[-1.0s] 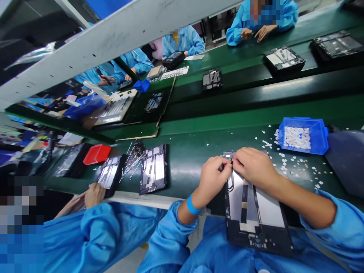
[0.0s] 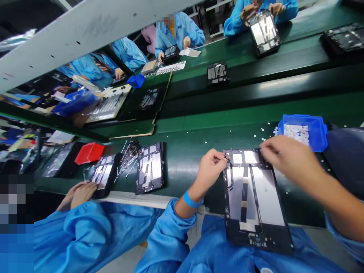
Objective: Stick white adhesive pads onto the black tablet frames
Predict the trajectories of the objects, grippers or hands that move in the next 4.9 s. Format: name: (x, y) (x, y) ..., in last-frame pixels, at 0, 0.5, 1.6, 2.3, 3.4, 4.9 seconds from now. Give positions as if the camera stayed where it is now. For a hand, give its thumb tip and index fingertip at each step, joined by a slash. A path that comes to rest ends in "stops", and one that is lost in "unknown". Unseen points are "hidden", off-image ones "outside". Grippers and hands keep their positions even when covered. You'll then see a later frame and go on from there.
black tablet frame: (254, 199) (254, 203) (252, 200) (254, 201) (255, 203) (257, 207)
left hand: (226, 161)/(223, 162) (225, 164)/(226, 165) (219, 159)/(225, 154) (220, 163)/(226, 156) (215, 165)/(223, 156) (247, 163)/(243, 161)
right hand: (268, 147)/(266, 150) (234, 159)/(234, 165) (232, 152)/(237, 160) (234, 153)/(237, 156) (242, 164)/(228, 161) (245, 162)/(246, 168)

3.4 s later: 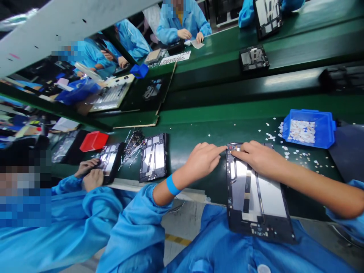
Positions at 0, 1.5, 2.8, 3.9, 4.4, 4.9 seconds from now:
left hand: (219, 156)/(227, 148) (253, 154)/(249, 152) (233, 147)/(235, 150) (234, 146)/(233, 150) (233, 147)/(231, 145) (235, 147)/(233, 142)
right hand: (246, 156)/(232, 153) (251, 152)/(252, 159) (250, 151)/(241, 148) stops

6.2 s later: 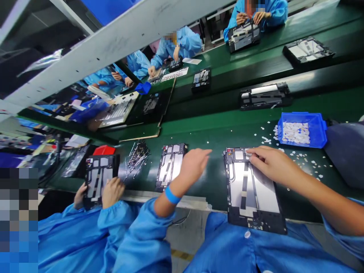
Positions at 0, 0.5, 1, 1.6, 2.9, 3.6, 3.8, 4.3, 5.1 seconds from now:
left hand: (204, 157)/(207, 151) (226, 153)/(228, 152) (227, 156)/(228, 156) (227, 157)/(224, 151) (227, 156)/(226, 151) (227, 157)/(224, 149) (224, 157)/(224, 150) (228, 159)/(227, 151) (217, 156)/(220, 150)
right hand: (252, 156)/(245, 154) (240, 150)/(234, 149) (233, 153)/(229, 156) (231, 157)/(228, 159) (246, 152)/(244, 154) (289, 135)/(289, 139) (270, 146)/(269, 149) (237, 158)/(236, 161) (233, 149)/(236, 153)

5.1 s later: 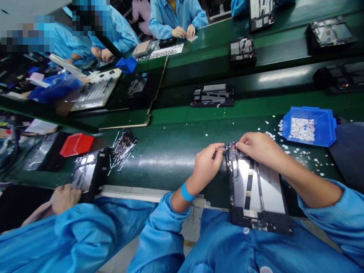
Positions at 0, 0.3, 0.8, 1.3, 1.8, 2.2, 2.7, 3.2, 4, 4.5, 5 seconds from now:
black tablet frame: (257, 188) (256, 188) (256, 187) (257, 188) (258, 188) (257, 185) (262, 186) (265, 190) (258, 189) stops
small strip of tape: hidden hidden hidden hidden hidden hidden outside (275, 162) hidden hidden hidden
left hand: (220, 151)/(224, 145) (224, 151)/(231, 147) (227, 152)/(232, 147) (225, 152)/(231, 149) (221, 155)/(228, 149) (223, 156)/(230, 151) (239, 154)/(247, 150) (265, 167)/(264, 158) (230, 158)/(232, 157) (234, 147)/(233, 150) (234, 145)/(234, 148)
right hand: (238, 144)/(240, 148) (239, 145)/(242, 153) (238, 145)/(243, 151) (246, 152)/(233, 146) (247, 157)/(235, 151) (294, 167)/(282, 161) outside (288, 166)/(284, 170) (249, 149)/(238, 145) stops

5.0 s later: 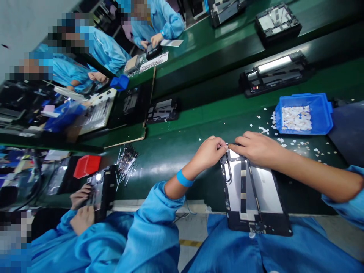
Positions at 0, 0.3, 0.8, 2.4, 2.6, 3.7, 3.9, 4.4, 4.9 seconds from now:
black tablet frame: (253, 190) (253, 190) (252, 190) (151, 176) stops
black tablet frame: (275, 74) (275, 74) (275, 74) hidden hidden (252, 196) stops
left hand: (225, 147)/(225, 151) (225, 148)/(225, 151) (225, 148)/(223, 143) (180, 156)/(179, 146) (202, 142)/(206, 137) (220, 155)/(226, 153) (218, 154)/(225, 148) (220, 157)/(223, 152) (219, 159)/(220, 157)

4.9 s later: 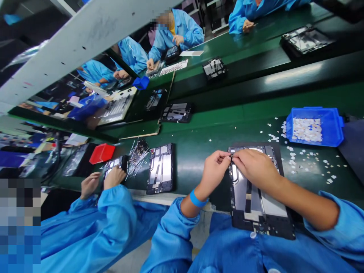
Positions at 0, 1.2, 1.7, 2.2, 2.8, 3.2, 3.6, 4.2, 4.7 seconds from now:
black tablet frame: (260, 193) (260, 195) (256, 198) (258, 191) (258, 191) (259, 191) (259, 191) (259, 192) (257, 186)
left hand: (230, 157)/(231, 157) (231, 162)/(232, 161) (230, 161)/(233, 161) (222, 157)/(225, 157) (226, 156)/(231, 151) (226, 158)/(232, 152) stops
right hand: (234, 158)/(236, 161) (235, 162)/(237, 164) (237, 158)/(239, 163) (273, 147)/(270, 148) (237, 148)/(243, 155) (237, 147)/(241, 154) (245, 153)/(236, 150) (246, 158)/(235, 157) (343, 166)/(336, 156)

